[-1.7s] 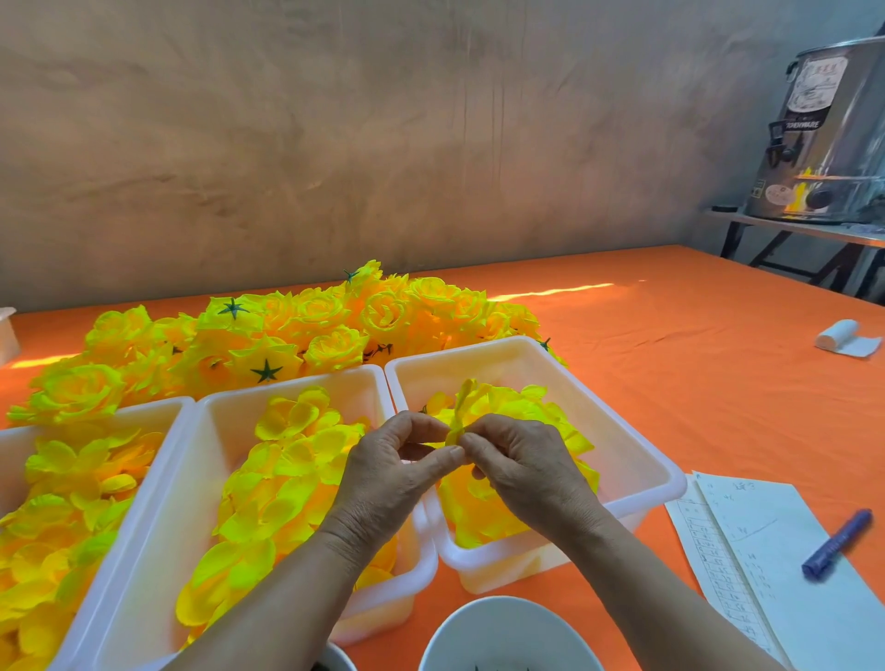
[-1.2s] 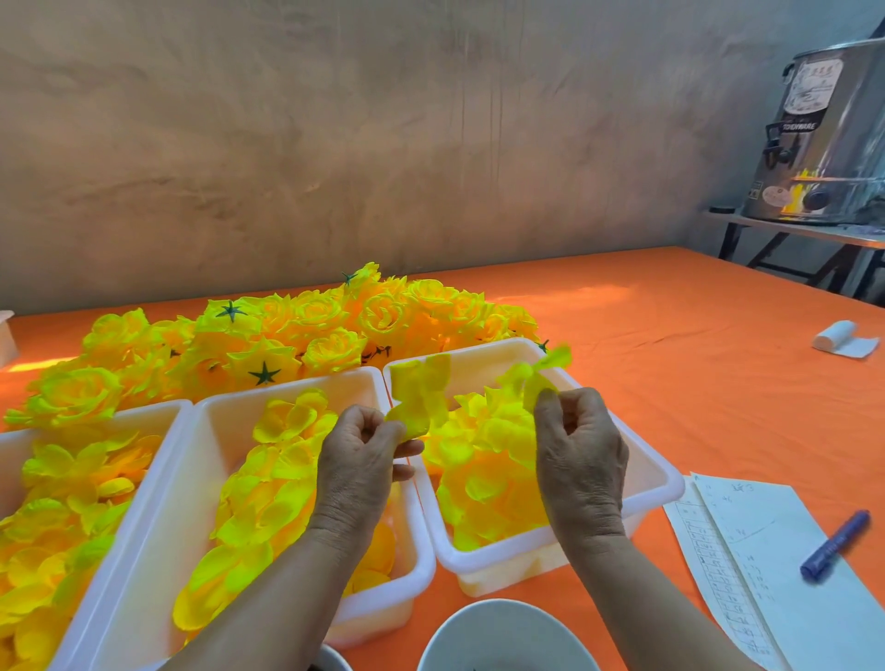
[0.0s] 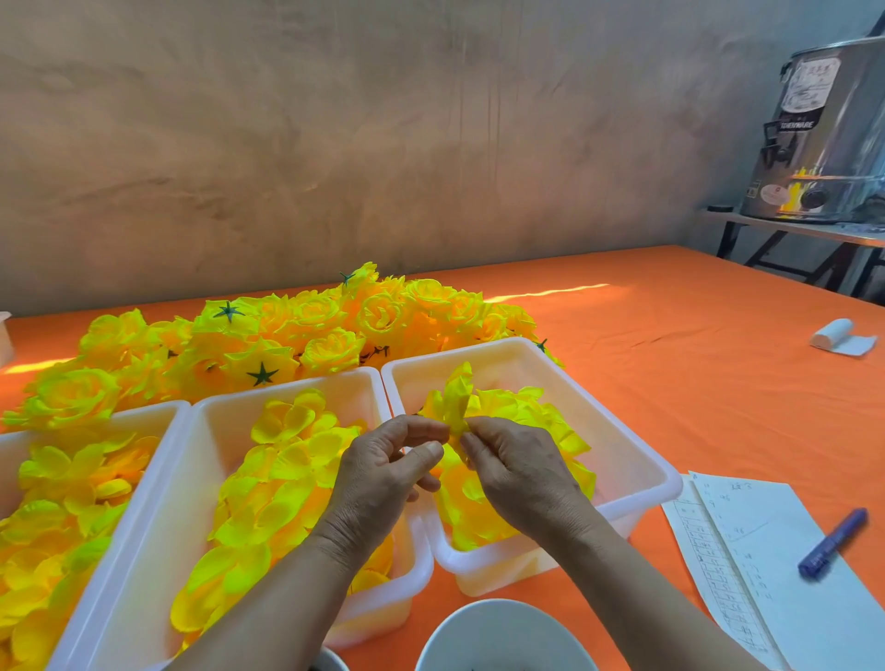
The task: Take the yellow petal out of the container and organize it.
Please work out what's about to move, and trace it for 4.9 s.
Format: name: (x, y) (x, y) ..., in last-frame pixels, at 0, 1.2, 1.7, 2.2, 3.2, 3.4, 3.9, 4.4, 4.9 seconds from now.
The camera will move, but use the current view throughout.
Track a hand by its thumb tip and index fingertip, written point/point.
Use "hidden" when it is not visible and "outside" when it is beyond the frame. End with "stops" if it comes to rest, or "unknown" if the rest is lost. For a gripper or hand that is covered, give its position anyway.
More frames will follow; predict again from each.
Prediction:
yellow pointed petal layer: (456, 403) (461, 417) (451, 420) (441, 426) (419, 409) (433, 398) hidden hidden hidden
left hand: (438, 447)/(450, 434) (447, 443)/(448, 429) (439, 434)/(437, 437) (435, 435)/(435, 444) (396, 415)/(410, 404) (412, 408)/(425, 395) (277, 491)/(284, 477) (259, 580)/(262, 589) (125, 576)/(127, 572)
right hand: (461, 434)/(467, 457) (462, 441)/(450, 460) (463, 441)/(441, 448) (482, 436)/(476, 450) (517, 364)/(524, 348) (432, 395)/(446, 379) (491, 429)/(486, 424) (444, 462)/(447, 460) (469, 494)/(506, 530)

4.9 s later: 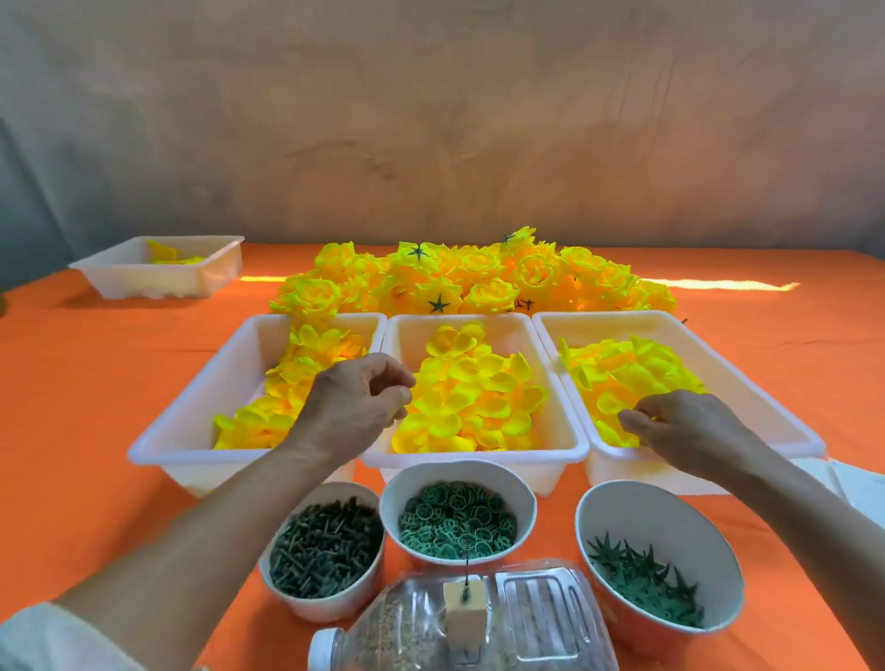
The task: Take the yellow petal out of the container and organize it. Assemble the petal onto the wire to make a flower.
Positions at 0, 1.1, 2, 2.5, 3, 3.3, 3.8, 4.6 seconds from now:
small green plastic stem piece: hidden hidden hidden (397, 466) (459, 483) (456, 486) (470, 495) (476, 553)
left hand: (401, 395)/(412, 388) (349, 559)/(353, 556) (364, 526)/(365, 534) (391, 468)/(401, 465) (454, 513)/(465, 509) (451, 522)/(465, 520) (465, 535)/(476, 526) (465, 568)/(475, 560)
right hand: (621, 412)/(650, 444) (631, 422)/(645, 457) (634, 417)/(642, 450) (637, 417)/(639, 446) (571, 402)/(564, 406) (467, 574)/(450, 577) (455, 561)/(454, 574) (480, 571)/(451, 555)

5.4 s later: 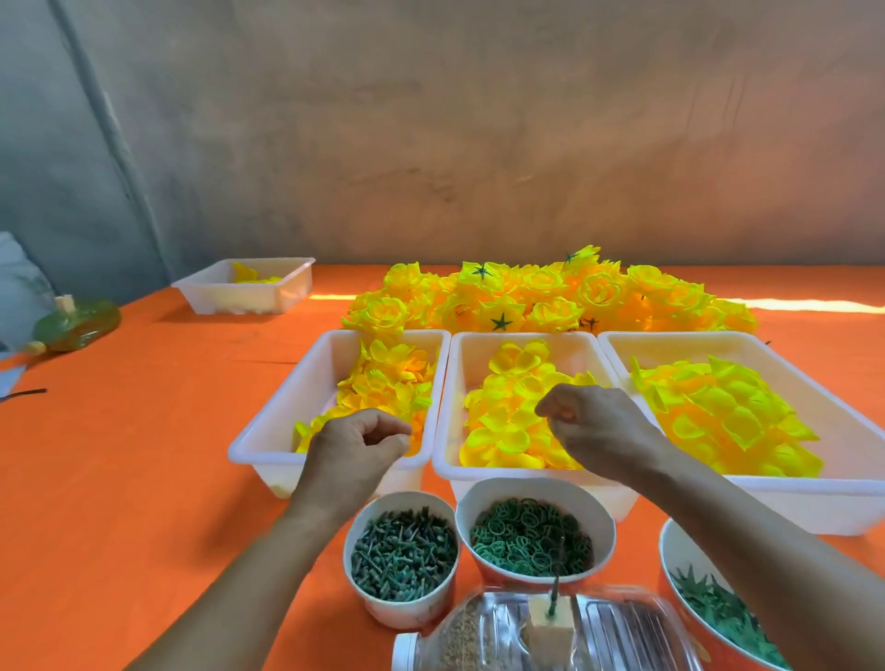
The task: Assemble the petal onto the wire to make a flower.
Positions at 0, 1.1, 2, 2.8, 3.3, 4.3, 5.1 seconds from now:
small yellow four-lobed petal: hidden (416, 385) (413, 404) (380, 406) (420, 412) (540, 476) (569, 540)
left hand: (404, 440)/(412, 436) (411, 387)/(419, 380) (411, 413)/(417, 401) (384, 416)/(394, 403) (419, 420)/(420, 412) (525, 476)/(509, 426) (550, 529)/(574, 511)
right hand: (555, 414)/(532, 408) (546, 443)/(566, 463) (504, 427)/(527, 442) (429, 370)/(447, 389) (467, 373)/(465, 406) (572, 464)/(558, 437) (586, 529)/(577, 487)

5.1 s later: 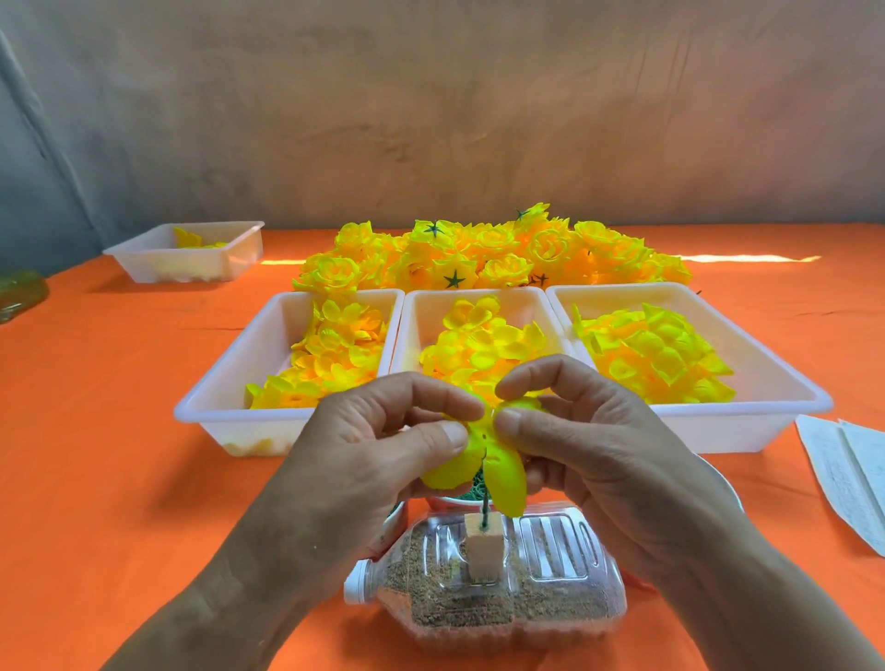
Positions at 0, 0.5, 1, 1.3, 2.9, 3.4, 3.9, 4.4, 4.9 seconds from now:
small yellow four-lobed petal: (484, 445) (491, 469) (486, 465) (488, 491) (490, 522) stops
green plastic ring: hidden hidden hidden hidden hidden hidden (487, 439) (482, 458) (480, 455)
left hand: (467, 438)/(489, 421) (494, 490)/(486, 436) (473, 481)/(490, 437) (473, 501)/(498, 463) (534, 540)/(528, 500) unknown
right hand: (498, 434)/(494, 402) (499, 455)/(497, 425) (496, 449)/(494, 422) (489, 465)/(493, 446) (503, 432)/(495, 440) (494, 456)/(482, 464) (473, 443)/(487, 430) (493, 471)/(480, 451) (481, 482)/(466, 434)

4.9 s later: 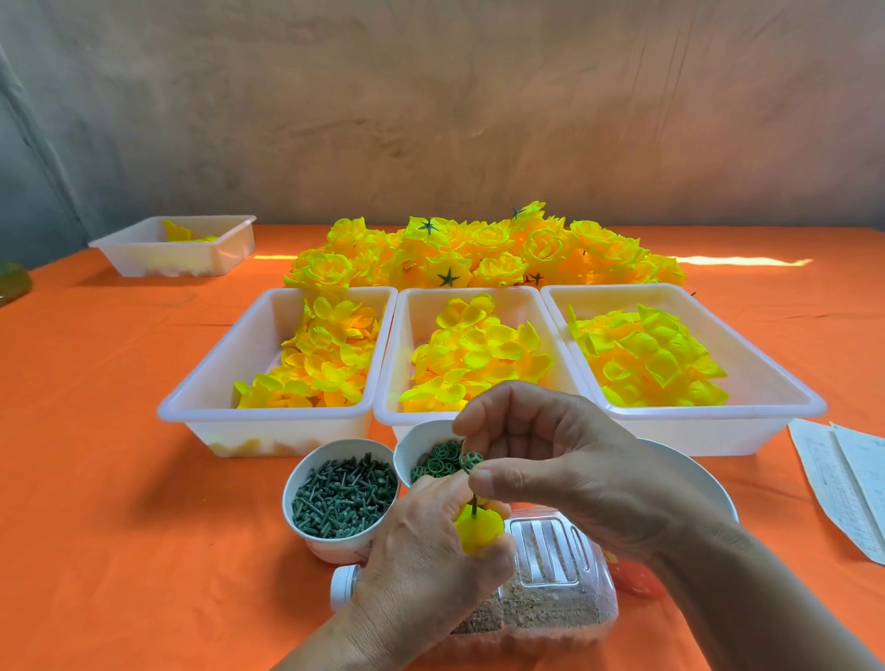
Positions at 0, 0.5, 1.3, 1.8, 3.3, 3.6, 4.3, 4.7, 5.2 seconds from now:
small yellow four-lobed petal: (478, 527) (478, 529) (478, 528) (478, 527) (469, 529) (470, 531) (474, 541) stops
green plastic ring: (472, 461) (472, 463) (473, 464) (470, 462) hidden hidden (477, 514) stops
left hand: (510, 540)/(504, 493) (512, 540)/(500, 506) (512, 541)/(503, 505) (512, 540)/(505, 500) (501, 539)/(481, 493) (506, 541)/(483, 497) (458, 540)/(471, 471) (482, 516)/(472, 499) (482, 516)/(468, 518)
right hand: (472, 489)/(457, 439) (477, 493)/(457, 426) (477, 490)/(456, 427) (472, 487)/(453, 427) (466, 516)/(465, 509) (467, 522)/(462, 514) (498, 498)/(477, 477) (485, 511)/(477, 509) (482, 521)/(487, 520)

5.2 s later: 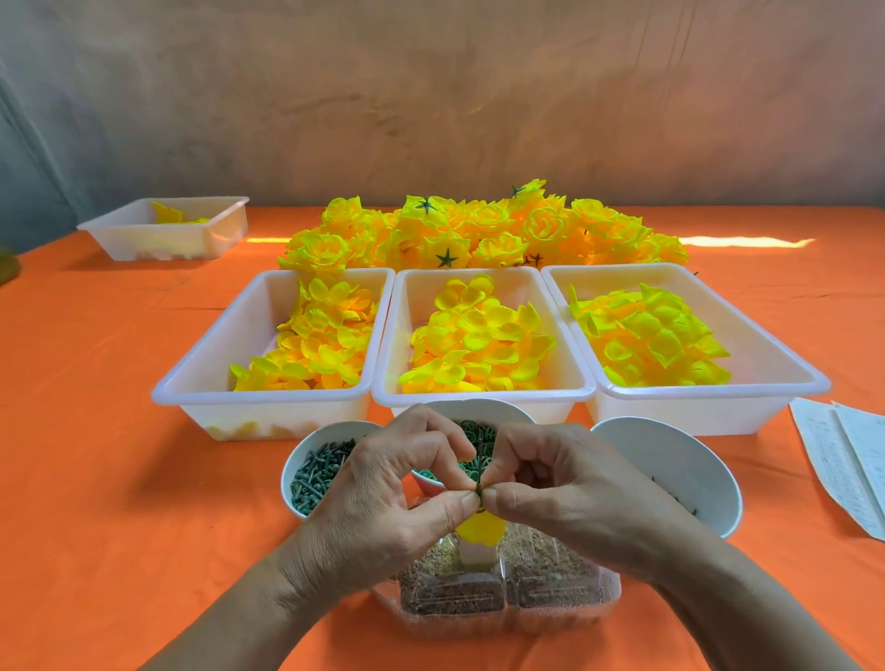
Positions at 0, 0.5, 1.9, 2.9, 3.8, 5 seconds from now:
large yellow four-lobed petal: hidden hidden hidden (429, 334) (473, 338) (485, 427)
left hand: (484, 496)/(469, 498) (482, 499)/(469, 499) (458, 430)/(465, 414) (411, 301)/(414, 303) (454, 337)/(441, 297) (474, 433)/(476, 382)
right hand: (484, 500)/(488, 500) (480, 499)/(484, 501) (526, 350)/(521, 358) (492, 332)/(499, 361) (483, 320)/(470, 290) (486, 416)/(471, 379)

